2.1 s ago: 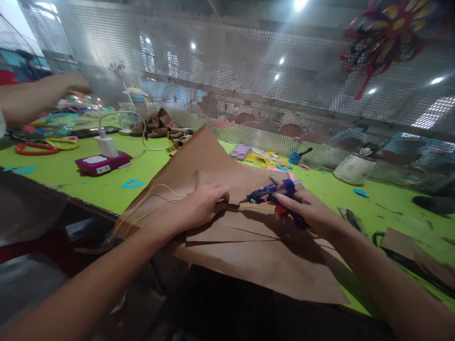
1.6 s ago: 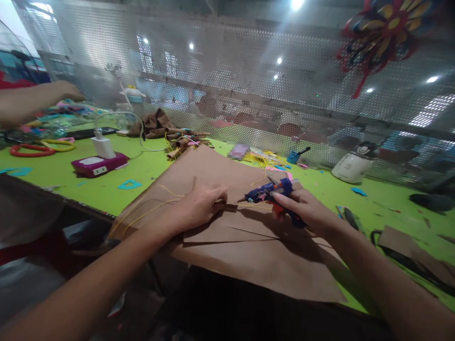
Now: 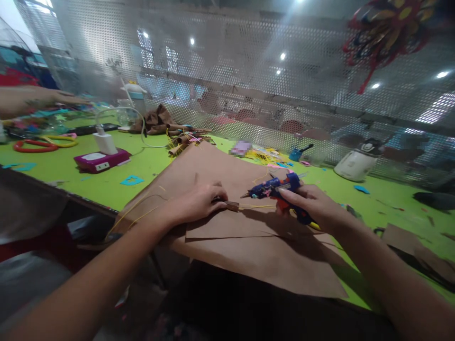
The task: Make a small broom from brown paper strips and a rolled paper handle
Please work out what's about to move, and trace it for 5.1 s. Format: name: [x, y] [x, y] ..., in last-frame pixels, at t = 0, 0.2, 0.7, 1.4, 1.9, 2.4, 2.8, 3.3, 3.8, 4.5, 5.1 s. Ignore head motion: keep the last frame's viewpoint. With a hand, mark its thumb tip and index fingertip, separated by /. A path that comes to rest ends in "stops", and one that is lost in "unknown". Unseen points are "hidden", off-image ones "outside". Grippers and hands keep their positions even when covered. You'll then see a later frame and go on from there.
blue hot glue gun: [280, 188] [278, 189] [277, 187] [276, 188] [277, 186] [275, 188] [277, 186] [277, 187] [279, 189] [305, 176] [294, 171]
right hand: [280, 193]/[281, 214] [276, 195]/[278, 217] [274, 195]/[284, 216] [273, 194]/[281, 215] [275, 193]/[282, 215] [273, 194]/[282, 216] [276, 193]/[283, 215] [275, 193]/[285, 215] [277, 196]/[286, 215] [296, 184]/[303, 187] [295, 175]/[297, 171]

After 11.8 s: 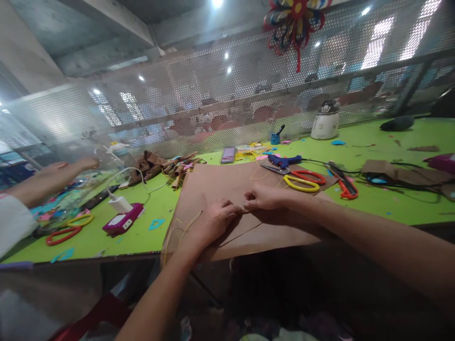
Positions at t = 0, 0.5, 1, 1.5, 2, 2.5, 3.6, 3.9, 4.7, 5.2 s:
left hand: [237, 214]/[242, 213] [238, 216]/[241, 215] [238, 215]/[240, 214] [240, 211]/[240, 212] [239, 211]/[241, 211] [240, 208]/[241, 209] [237, 207]/[239, 207] [237, 206]/[238, 208] [237, 203]/[237, 206] [237, 201]/[242, 203]
right hand: [247, 208]/[253, 210] [253, 208]/[254, 210] [255, 208]/[262, 211] [269, 201]/[273, 202] [280, 203]/[285, 204] [282, 200]/[288, 204] [286, 202]/[281, 205] [283, 197]/[287, 202] [282, 195]/[282, 199] [279, 194]/[283, 201]

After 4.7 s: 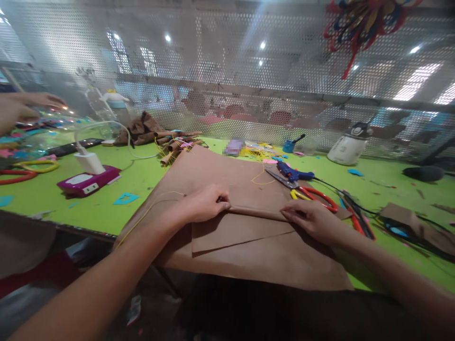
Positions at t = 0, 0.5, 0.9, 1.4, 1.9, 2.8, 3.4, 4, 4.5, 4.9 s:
left hand: [229, 205]/[228, 208] [230, 203]/[235, 207] [234, 209]/[235, 210] [235, 204]/[232, 210] [234, 205]/[234, 208] [231, 201]/[234, 199] [233, 201]/[234, 202] [233, 205]/[236, 204] [232, 206]/[238, 206] [230, 208]/[239, 199]
right hand: [285, 213]/[282, 217] [282, 211]/[283, 220] [283, 219]/[280, 219] [283, 212]/[277, 216] [283, 211]/[275, 212] [278, 212]/[273, 212] [279, 207]/[275, 209] [281, 211]/[278, 214] [282, 214]/[277, 217] [281, 216]/[271, 201]

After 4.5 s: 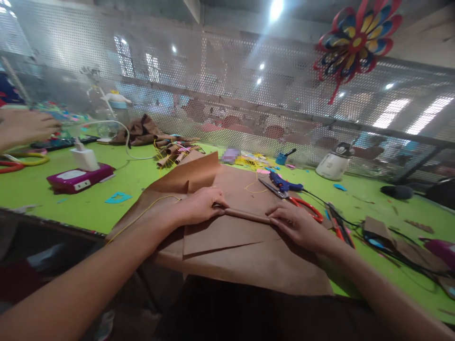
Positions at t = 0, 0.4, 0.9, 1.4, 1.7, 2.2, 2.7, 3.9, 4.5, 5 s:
right hand: [273, 221]/[268, 224] [272, 223]/[263, 208] [271, 219]/[271, 225] [271, 215]/[271, 220] [270, 212]/[269, 216] [270, 211]/[274, 216] [271, 217]/[267, 221] [269, 208]/[271, 212] [271, 210]/[269, 213] [271, 212]/[269, 217]

